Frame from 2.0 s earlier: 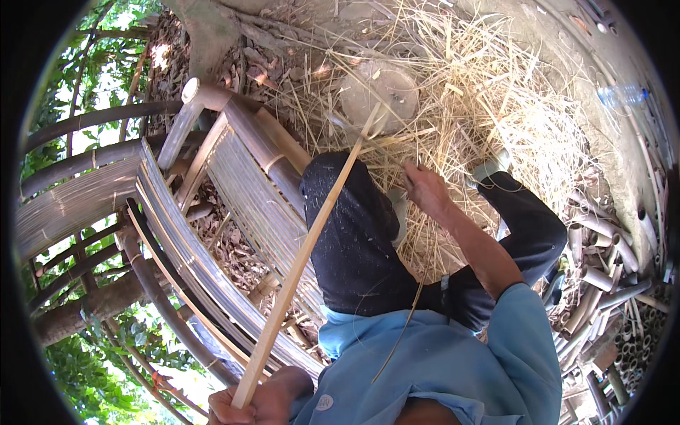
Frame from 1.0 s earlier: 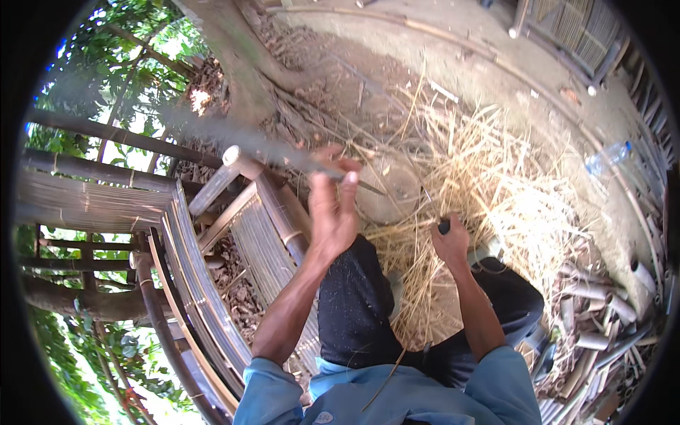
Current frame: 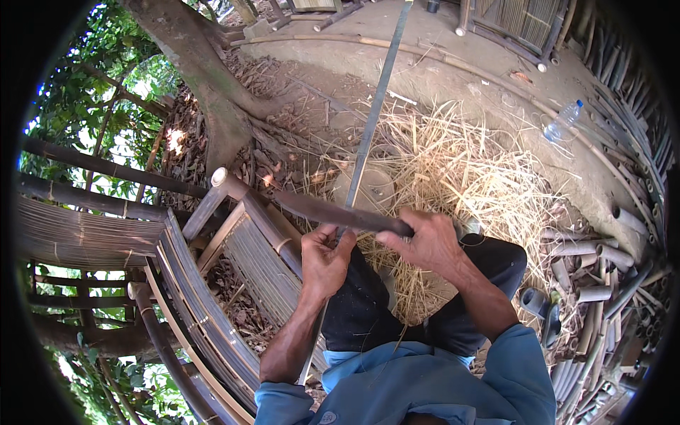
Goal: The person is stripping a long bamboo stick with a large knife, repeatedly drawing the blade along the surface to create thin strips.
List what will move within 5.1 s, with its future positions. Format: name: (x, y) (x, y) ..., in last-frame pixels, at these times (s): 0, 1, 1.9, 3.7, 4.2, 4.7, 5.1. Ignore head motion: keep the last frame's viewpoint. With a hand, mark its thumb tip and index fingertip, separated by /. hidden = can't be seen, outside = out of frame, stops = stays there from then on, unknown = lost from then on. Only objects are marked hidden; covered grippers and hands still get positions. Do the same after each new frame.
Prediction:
large knife with black handle: (356, 218) (409, 153) (384, 191) (405, 166) (433, 184) (365, 185) (371, 198)
long bamboo strip with green back: (353, 191) (361, 225) (356, 240) (359, 253) (321, 269) (256, 244) (225, 238)
left hand: (352, 231)/(354, 218) (339, 302)/(345, 297) (339, 312)/(345, 303) (335, 338)/(336, 326) (270, 334)/(265, 331) (190, 266)/(214, 255) (103, 284)/(128, 274)
right hand: (383, 231)/(408, 223) (429, 181)/(439, 190) (403, 213)/(418, 215) (420, 187)/(433, 201) (416, 186)/(414, 195) (378, 211)/(385, 213) (394, 223)/(399, 219)

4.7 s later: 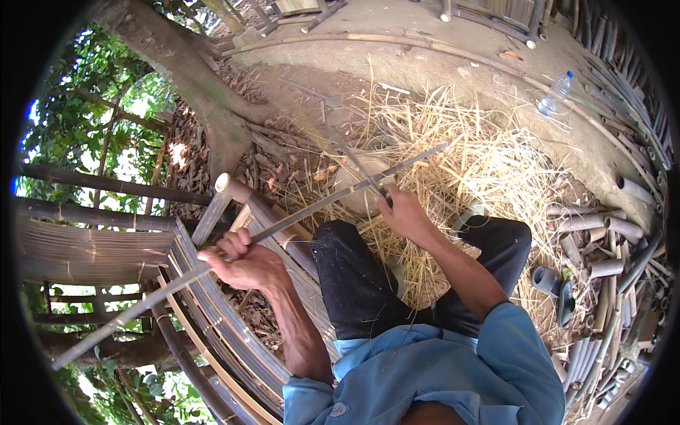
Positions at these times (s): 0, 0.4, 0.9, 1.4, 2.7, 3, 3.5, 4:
large knife with black handle: (363, 173) (371, 186) (429, 191) (382, 227) (328, 269) (367, 220) (348, 222) (308, 306)
long bamboo strip with green back: (260, 236) (231, 232) (221, 255) (257, 299) (301, 286) (302, 288) (301, 291) (307, 303)
left hand: (200, 261)/(221, 249) (118, 283)/(142, 271) (68, 355)/(82, 351) (154, 405)/(169, 378) (189, 421)/(218, 413) (180, 412)/(193, 401) outside/(222, 422) outside
right hand: (377, 197)/(385, 199) (396, 208)/(401, 205) (433, 213)/(435, 202) (398, 253)/(394, 230) (363, 274)/(367, 272) (391, 237)/(390, 230) (380, 246)/(387, 242) (356, 317)/(358, 311)

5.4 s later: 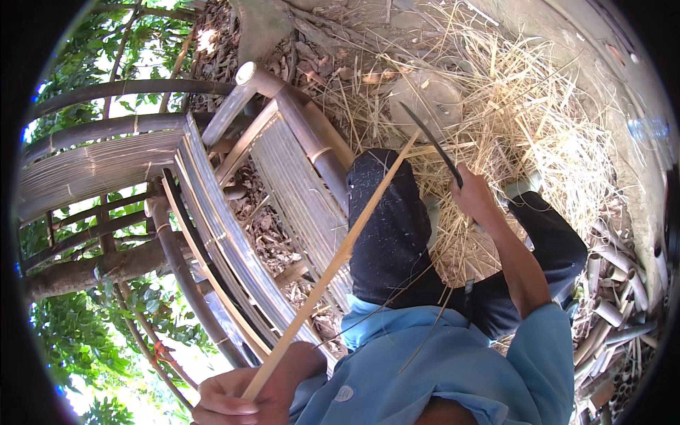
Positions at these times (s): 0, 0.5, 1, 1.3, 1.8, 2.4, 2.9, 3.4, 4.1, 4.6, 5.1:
large knife with black handle: (438, 149) (305, 325) (344, 272) (382, 225) (372, 227) (392, 190) (445, 143) (323, 306) (431, 138) (452, 134) (450, 133)
long bamboo strip with green back: (338, 260) (352, 290) (350, 290) (356, 279) (354, 272) (360, 264) (352, 256) (370, 275) (380, 226) (383, 152) (409, 161)
left hand: outside outside outside outside outside outside outside outside outside (221, 308)/(273, 238) (258, 208)/(319, 184)
right hand: (455, 182)/(460, 178) (391, 320)/(403, 318) (399, 308)/(400, 302) (425, 264)/(432, 260) (428, 267)/(432, 255) (434, 226)/(438, 220) (460, 177)/(463, 173) (395, 306)/(405, 300) (447, 166)/(448, 163) (463, 161)/(472, 161) (466, 155)/(473, 148)

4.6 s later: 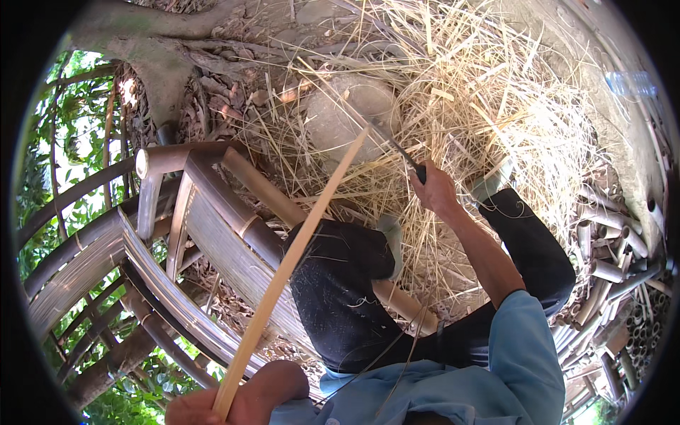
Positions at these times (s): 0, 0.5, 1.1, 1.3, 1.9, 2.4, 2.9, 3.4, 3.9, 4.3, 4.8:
large knife with black handle: (393, 145) (391, 144) (384, 131) (375, 122) (372, 127) (385, 127) (398, 124) (477, 100) (463, 78) (411, 213) (434, 228)
long bamboo strip with green back: (285, 271) (329, 247) (351, 228) (357, 226) (355, 219) (351, 216) (333, 216) (285, 307) (274, 339) (269, 308) (290, 313)
left hand: outside outside outside outside outside/(222, 416) outside/(214, 413) outside (208, 374)/(221, 368) (279, 341)/(277, 329) (266, 331)/(263, 314) (287, 343)/(286, 329)
right hand: (412, 176)/(424, 171) (415, 167)/(422, 155) (404, 155)/(415, 149) (402, 155)/(411, 148) (397, 159)/(406, 159) (402, 151)/(411, 145) (398, 151)/(405, 155) (429, 128)/(442, 129) (421, 170)/(448, 155) (434, 263)/(461, 240) (468, 263)/(485, 234)

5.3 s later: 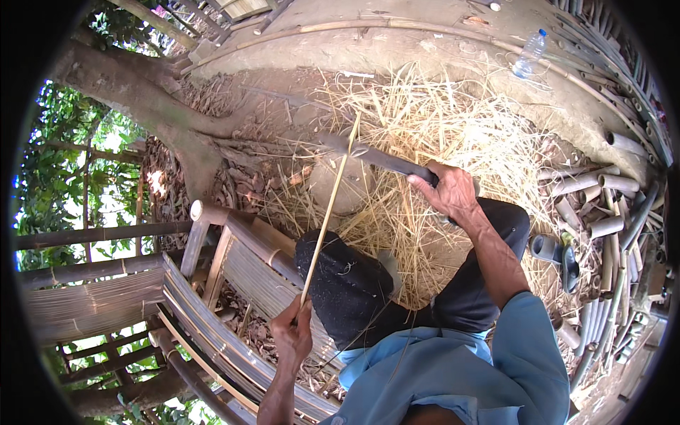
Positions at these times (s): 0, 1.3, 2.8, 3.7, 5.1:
large knife with black handle: (391, 164) (411, 153) (391, 149) (381, 138) (376, 202)
long bamboo strip with green back: (310, 274) (340, 298) (321, 331) (296, 344) (299, 350)
left hand: (300, 303)/(301, 296) (350, 285)/(354, 287) (262, 319)/(264, 322) (293, 361)/(297, 357) (306, 349)/(302, 349)
right hand: (404, 185)/(422, 183) (389, 176)/(389, 172) (376, 165)/(379, 163) (367, 160)/(377, 163) (376, 221)/(380, 216)

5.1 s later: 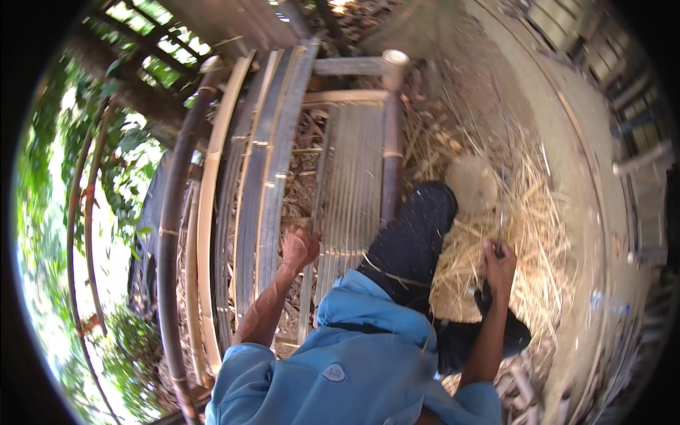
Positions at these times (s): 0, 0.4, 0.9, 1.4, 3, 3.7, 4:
large knife with black handle: (499, 236) (515, 251) (527, 260) (521, 242) (471, 233) (477, 204) (476, 225)
long bamboo strip with green back: (312, 228) (320, 215) (320, 215) (320, 215) hidden hidden hidden
long tan bamboo strip: hidden hidden hidden (276, 190) hidden (492, 222) (488, 219)
left hand: (316, 234)/(309, 228) (413, 303)/(447, 290) (458, 284)/(458, 277) (291, 194)/(280, 172) unknown
right hand: (486, 243)/(487, 243) (500, 258)/(503, 257) (510, 269)/(509, 270) (503, 259)/(502, 259) (458, 261)/(468, 252) (463, 246)/(469, 250) (464, 255)/(470, 252)

